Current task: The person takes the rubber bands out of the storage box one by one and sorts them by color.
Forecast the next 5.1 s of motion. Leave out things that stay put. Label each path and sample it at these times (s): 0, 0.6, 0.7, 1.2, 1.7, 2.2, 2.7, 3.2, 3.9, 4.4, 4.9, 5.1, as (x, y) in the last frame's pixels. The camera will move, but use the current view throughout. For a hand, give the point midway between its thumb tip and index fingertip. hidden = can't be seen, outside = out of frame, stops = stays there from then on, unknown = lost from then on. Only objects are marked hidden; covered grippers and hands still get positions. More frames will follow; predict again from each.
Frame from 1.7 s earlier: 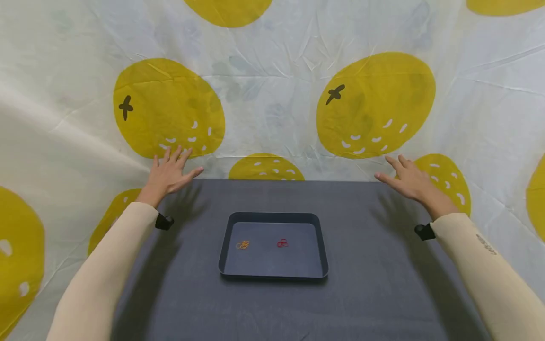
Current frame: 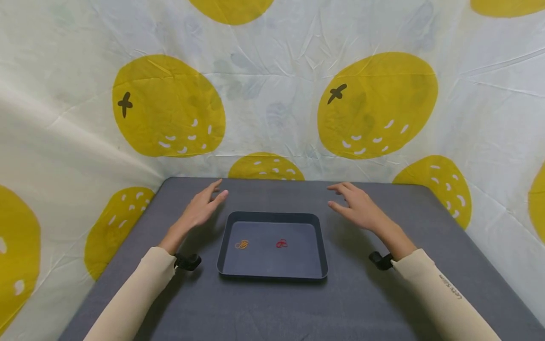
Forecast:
left hand: (228, 186) (240, 204) (241, 206) (242, 212) stops
right hand: (333, 197) (311, 203) (308, 204) (298, 206) (288, 208) (281, 209) (269, 212) (260, 217) (253, 230) (249, 240) stops

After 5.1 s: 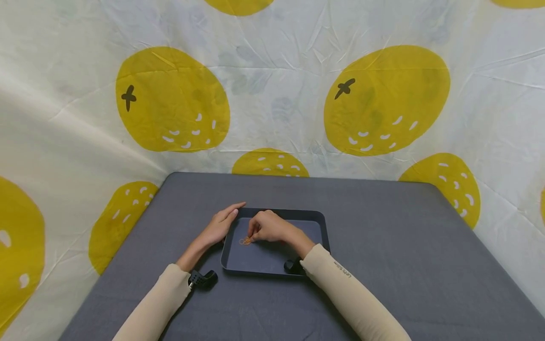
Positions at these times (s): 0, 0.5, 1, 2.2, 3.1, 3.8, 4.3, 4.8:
yellow rubber band: (248, 241) (249, 239) (250, 238) (295, 212) (332, 214) (340, 218) (342, 225) (342, 226)
right hand: (254, 240) (257, 238) (255, 236) (301, 214) (340, 214) (349, 219) (349, 224) (348, 226)

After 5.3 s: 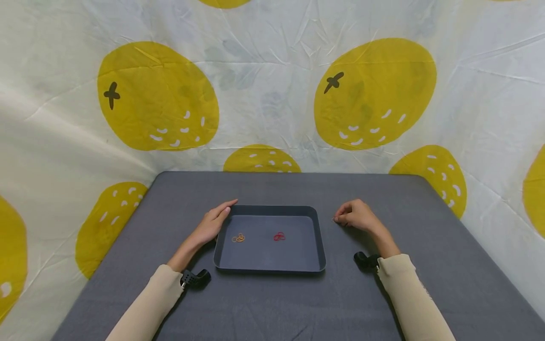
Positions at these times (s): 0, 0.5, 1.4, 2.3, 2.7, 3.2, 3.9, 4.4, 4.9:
right hand: (341, 220) (341, 220) (341, 219) (338, 212) (332, 211) (310, 207) (269, 216) (252, 225) (243, 233)

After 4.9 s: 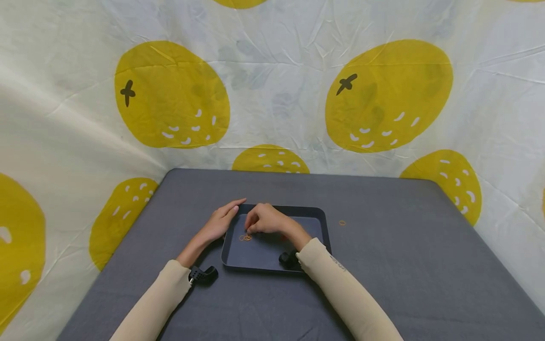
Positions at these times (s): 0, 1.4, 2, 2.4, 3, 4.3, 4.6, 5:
yellow rubber band: (248, 234) (248, 234) (254, 228) (264, 223) (283, 218) (334, 215) (339, 215) (347, 219)
right hand: (251, 232) (254, 231) (259, 226) (269, 222) (288, 218) (343, 214) (348, 214) (357, 217)

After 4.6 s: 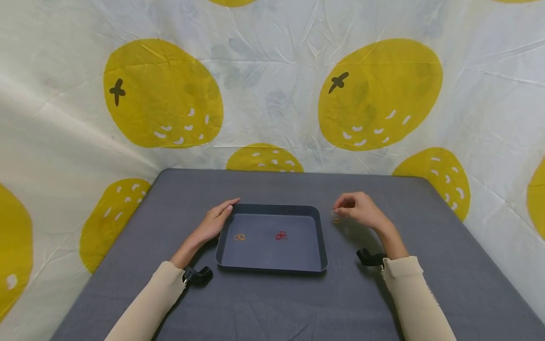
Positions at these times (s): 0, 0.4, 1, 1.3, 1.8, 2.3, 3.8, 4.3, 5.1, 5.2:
yellow rubber band: (333, 213) (341, 216) (344, 220) stops
right hand: (341, 212) (350, 215) (351, 220) (351, 221) (351, 221) (351, 222) (355, 216) (350, 212) (340, 209) (338, 208)

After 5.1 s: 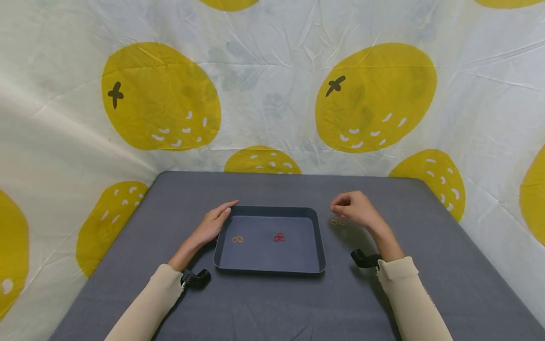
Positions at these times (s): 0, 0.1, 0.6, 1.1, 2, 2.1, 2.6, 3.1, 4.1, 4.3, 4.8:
right hand: (337, 210) (335, 210) (322, 209) (296, 210) (253, 231) (251, 233) (243, 238) (244, 239) (242, 238) (243, 236) (249, 230)

